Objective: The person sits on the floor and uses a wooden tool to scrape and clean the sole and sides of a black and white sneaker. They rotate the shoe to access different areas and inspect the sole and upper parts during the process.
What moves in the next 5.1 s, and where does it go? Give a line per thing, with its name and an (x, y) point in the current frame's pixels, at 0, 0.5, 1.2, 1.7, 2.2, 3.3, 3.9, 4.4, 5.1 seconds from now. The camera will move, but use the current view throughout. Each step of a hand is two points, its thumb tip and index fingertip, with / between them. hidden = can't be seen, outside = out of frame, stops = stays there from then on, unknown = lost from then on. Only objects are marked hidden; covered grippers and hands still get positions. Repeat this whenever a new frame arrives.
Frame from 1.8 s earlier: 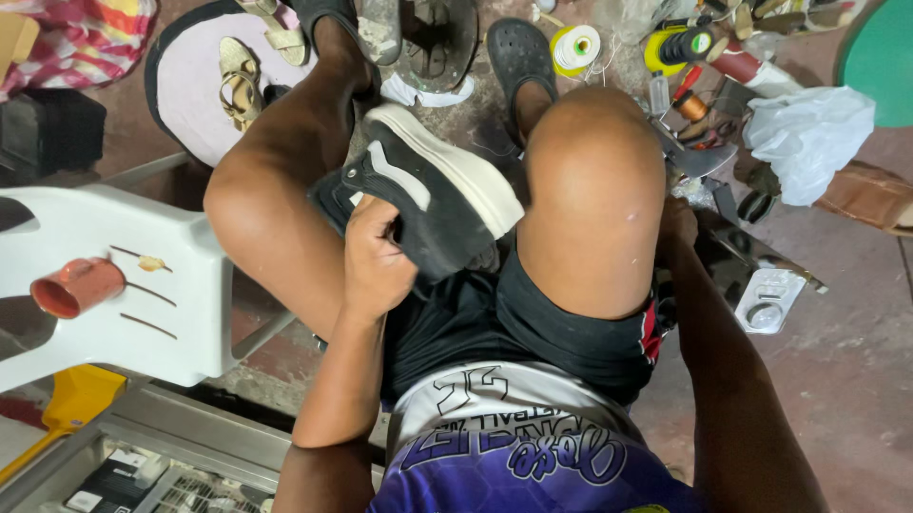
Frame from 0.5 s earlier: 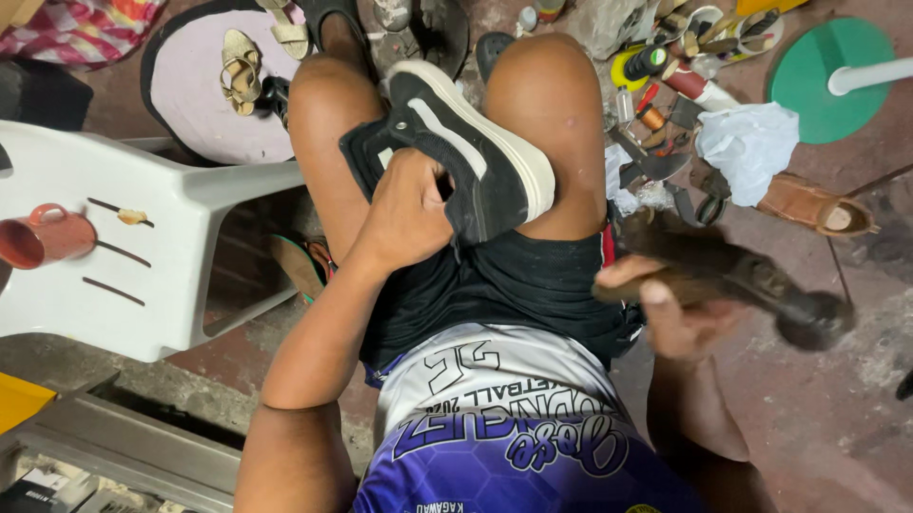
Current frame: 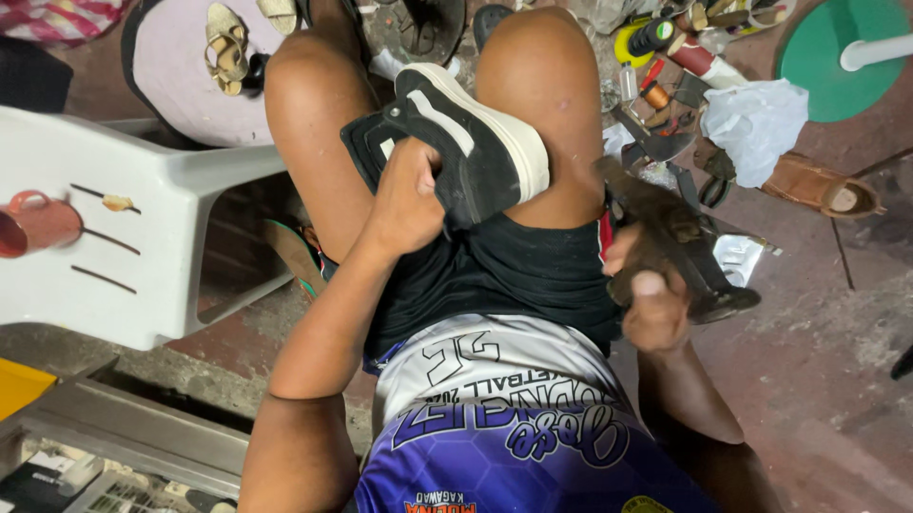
black and white sneaker: (459, 147) (454, 148) (414, 121) (438, 115) (445, 95) (435, 134) (437, 140) (441, 133) (444, 137)
cobbler's hammer with wooden handle: (671, 245) (717, 243) (631, 204) (644, 247) (610, 232) (582, 268) (585, 235) (560, 249) (558, 232)
left hand: (474, 174)/(467, 155) (447, 170)/(453, 157) (452, 194)/(427, 125) (428, 222)/(462, 152) (505, 186)/(479, 174) (497, 244)/(490, 204) (500, 241)/(486, 192) (499, 236)/(485, 217) (494, 236)/(485, 203)
right hand: (647, 257)/(626, 243) (632, 238)/(614, 246) (621, 218)/(629, 174) (601, 255)/(641, 208) (574, 240)/(609, 195) (556, 272)/(578, 228) (551, 239)/(570, 190) (530, 256)/(561, 209) (527, 241)/(547, 193)

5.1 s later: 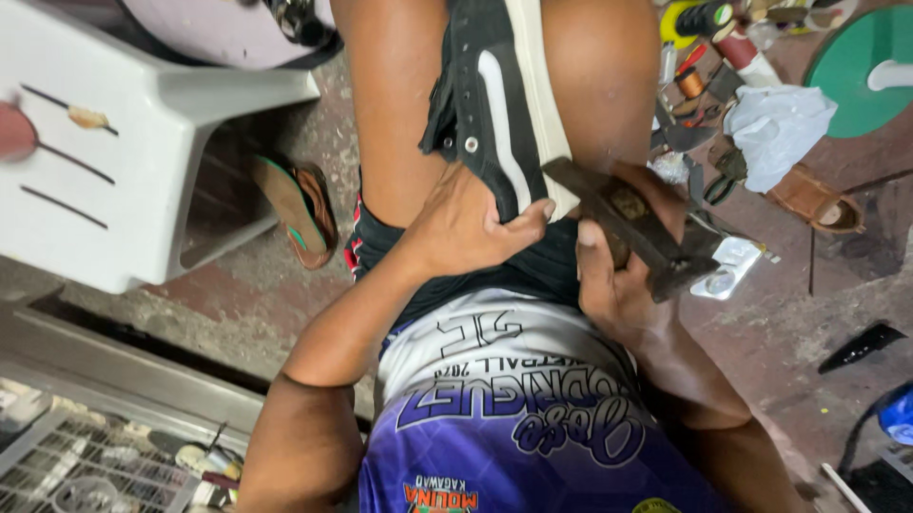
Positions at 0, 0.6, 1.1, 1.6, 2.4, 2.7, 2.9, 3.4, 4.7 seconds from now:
black and white sneaker: (499, 93) (494, 98) (499, 101) (508, 90) (496, 89) (503, 90) (498, 91) (490, 84) (499, 138)
cobbler's hammer with wooden handle: (625, 221) (673, 206) (617, 229) (607, 154) (619, 144) (630, 150) (623, 170) (612, 101) (607, 187)
left hand: (540, 215)/(533, 175) (521, 185)/(527, 148) (529, 197)/(518, 148) (536, 186)/(536, 174) (504, 155)/(504, 112) (501, 146)/(494, 91) (496, 143)/(482, 85) (492, 143)/(486, 93) (498, 204)/(499, 140)
right hand: (586, 226)/(621, 176) (634, 206)/(672, 144) (582, 232)/(601, 185) (568, 155)/(590, 104) (581, 150)/(605, 96) (593, 159)/(617, 109) (586, 173)/(607, 126) (575, 111)/(595, 58) (573, 195)/(590, 148)

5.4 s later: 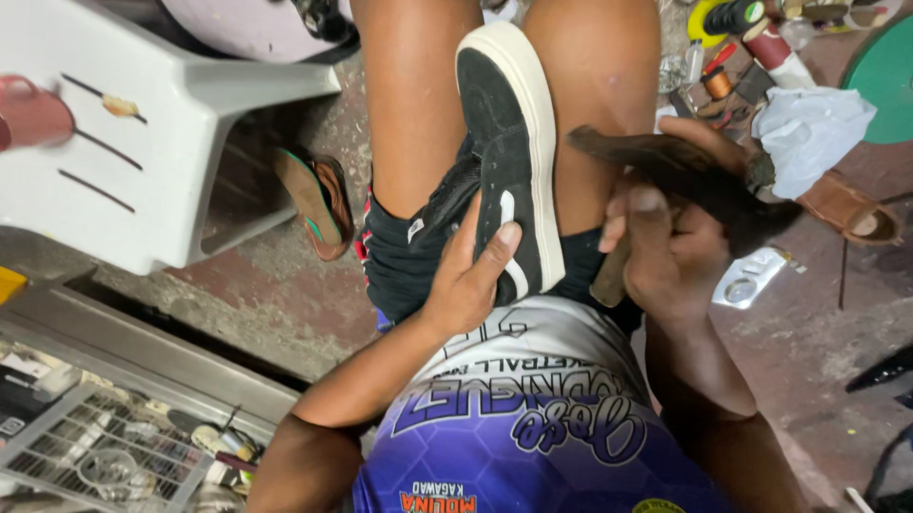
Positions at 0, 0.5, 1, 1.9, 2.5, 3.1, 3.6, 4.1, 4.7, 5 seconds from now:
black and white sneaker: (509, 160) (512, 152) (514, 147) (508, 152) (516, 155) (520, 148) (517, 133) (513, 130) (525, 153) (523, 152)
cobbler's hammer with wooden handle: (673, 178) (663, 173) (634, 184) (627, 170) (668, 157) (653, 150) (678, 160) (747, 160) (668, 81) (661, 84)
left hand: (510, 231)/(500, 176) (485, 213)/(500, 172) (497, 205)/(503, 178) (491, 212)/(491, 164) (450, 186)/(489, 157) (387, 187)/(488, 129) (387, 152)/(474, 99) (391, 141)/(473, 92) (392, 162)/(492, 139) (397, 161)/(509, 144)
right hand: (637, 181)/(663, 133) (634, 176)/(657, 133) (597, 191)/(631, 151) (585, 175)/(622, 128) (635, 164)/(676, 109) (636, 176)/(725, 145) (629, 196)/(711, 170) (687, 154)/(666, 167) (576, 122)/(581, 85) (571, 127)/(571, 85)

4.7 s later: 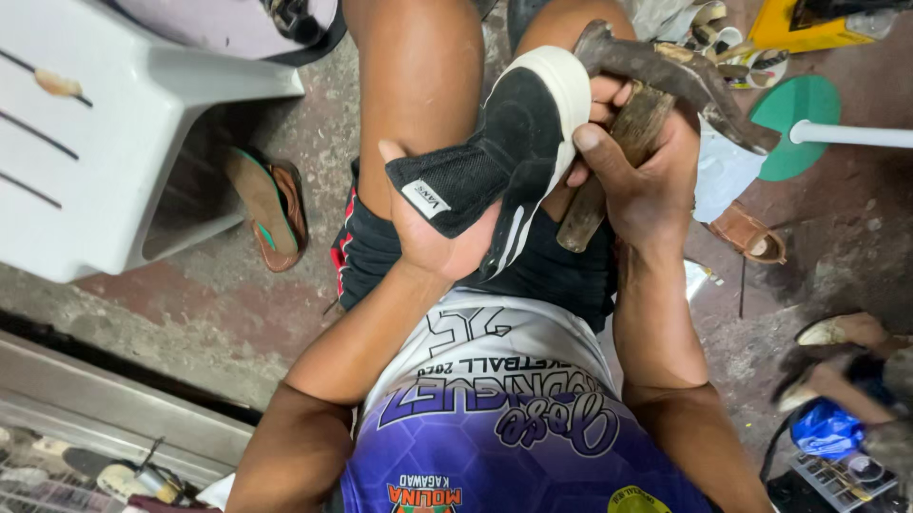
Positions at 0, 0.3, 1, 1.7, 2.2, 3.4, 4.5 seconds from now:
black and white sneaker: (516, 154) (516, 153) (512, 152) (510, 142) (504, 152) (493, 137) (502, 144)
cobbler's hammer with wooden handle: (656, 93) (652, 94) (644, 97) (629, 99) (628, 104) (627, 162) (625, 194)
left hand: (383, 155)/(486, 139) (389, 155)/(505, 143) (396, 162)/(511, 146) (414, 167)/(503, 144) (396, 153)/(502, 147) (368, 127)/(480, 109) (372, 141)/(491, 123)
right hand: (575, 123)/(578, 91) (573, 126)/(569, 91) (582, 131)/(585, 105) (570, 133)/(574, 110) (572, 137)/(572, 104) (600, 189)/(642, 153) (576, 164)/(610, 124)

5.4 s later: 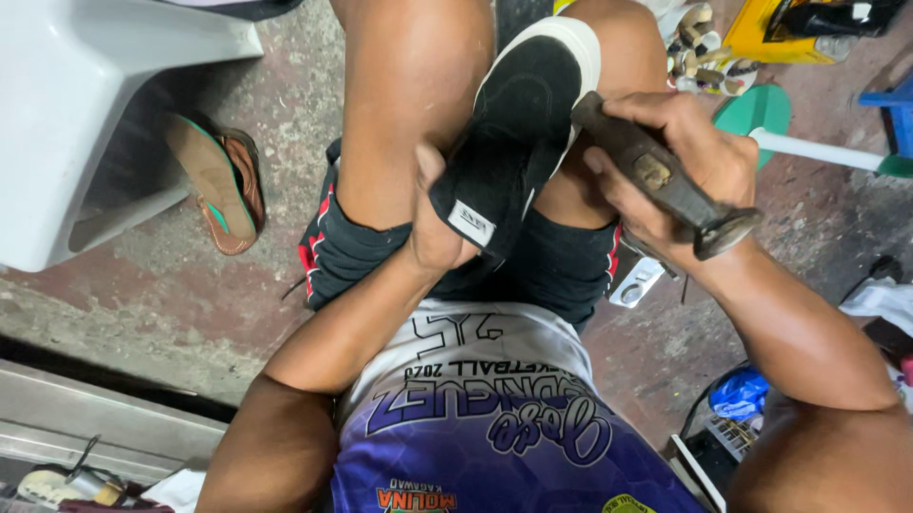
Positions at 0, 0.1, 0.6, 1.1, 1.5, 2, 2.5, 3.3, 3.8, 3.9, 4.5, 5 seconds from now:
black and white sneaker: (516, 128) (522, 136) (522, 147) (534, 148) (536, 154) (533, 167) (530, 157) (515, 175) (504, 160) (506, 159) (514, 166) (513, 161)
cobbler's hammer with wooden handle: (653, 171) (673, 176) (664, 213) (649, 222) (637, 221) (687, 210) (673, 210) (691, 184) (699, 234) (686, 223) (660, 219) (673, 209)
left hand: (421, 148)/(522, 132) (408, 139)/(518, 122) (407, 141)/(522, 138) (452, 187)/(531, 170) (460, 192)/(535, 177) (432, 173)/(530, 139) (425, 144)/(531, 143) (360, 130)/(521, 138) (396, 156)/(504, 150) (403, 165)/(502, 153) (428, 184)/(500, 164) (424, 167)/(508, 161)
right hand: (597, 158)/(622, 116) (612, 159)/(642, 115) (588, 178)/(612, 138) (619, 172)/(620, 162) (598, 171)/(626, 160) (613, 192)/(659, 152) (613, 179)/(650, 156) (623, 168)/(677, 124) (684, 223)/(666, 174) (680, 221)/(655, 178) (644, 194)/(619, 170) (655, 186)/(636, 163)

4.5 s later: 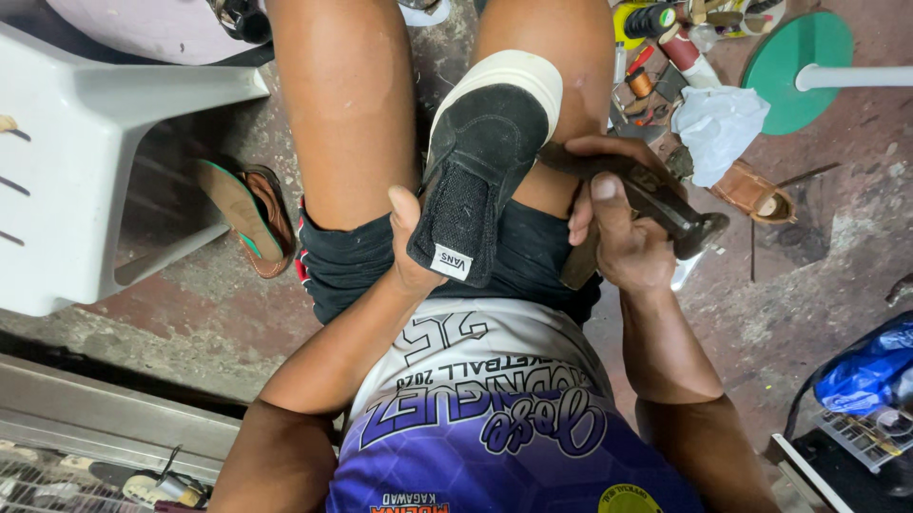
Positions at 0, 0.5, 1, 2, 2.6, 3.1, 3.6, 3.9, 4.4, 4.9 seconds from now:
black and white sneaker: (485, 157) (482, 153) (479, 161) (498, 142) (504, 134) (519, 129) (520, 143) (514, 131) (494, 128) (503, 117)
cobbler's hammer with wooden handle: (631, 192) (637, 180) (685, 208) (659, 198) (694, 177) (704, 182) (715, 172) (726, 198) (723, 199) (719, 213)
left hand: (394, 190)/(476, 157) (389, 174)/(479, 153) (380, 181)/(469, 158) (441, 127)/(505, 125) (459, 118)/(515, 111) (473, 124)/(528, 116) (534, 188)/(561, 143) (522, 173)/(557, 138) (477, 108)/(514, 121) (488, 121)/(524, 129)
right hand: (602, 169)/(583, 145) (606, 159)/(595, 136) (670, 215)/(646, 157) (616, 173)/(611, 148) (670, 155)/(646, 130) (683, 160)/(658, 138) (683, 149)/(662, 128) (685, 168)/(669, 147) (684, 167)/(669, 146) (679, 186)/(666, 153)

